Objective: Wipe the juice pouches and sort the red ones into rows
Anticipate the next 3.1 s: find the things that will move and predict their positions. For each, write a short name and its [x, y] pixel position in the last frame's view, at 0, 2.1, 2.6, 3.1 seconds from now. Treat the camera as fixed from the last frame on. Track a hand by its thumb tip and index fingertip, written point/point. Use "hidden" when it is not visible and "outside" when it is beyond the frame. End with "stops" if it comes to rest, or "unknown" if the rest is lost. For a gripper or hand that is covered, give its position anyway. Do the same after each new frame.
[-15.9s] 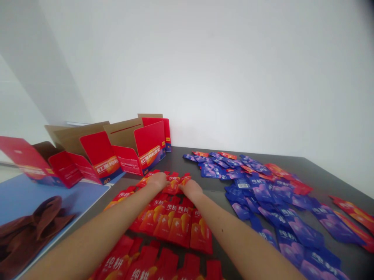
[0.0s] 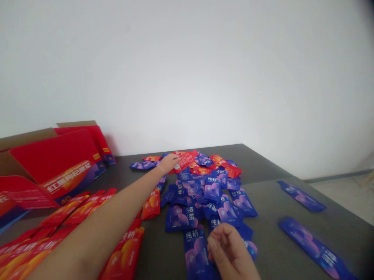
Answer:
red juice pouch: hidden outside outside [77, 210]
red juice pouch with barcode: [183, 161] outside outside [113, 205]
left hand: [183, 160]/[181, 160] outside outside [76, 197]/[81, 202]
right hand: [210, 234]/[210, 241] outside outside [121, 203]/[113, 196]

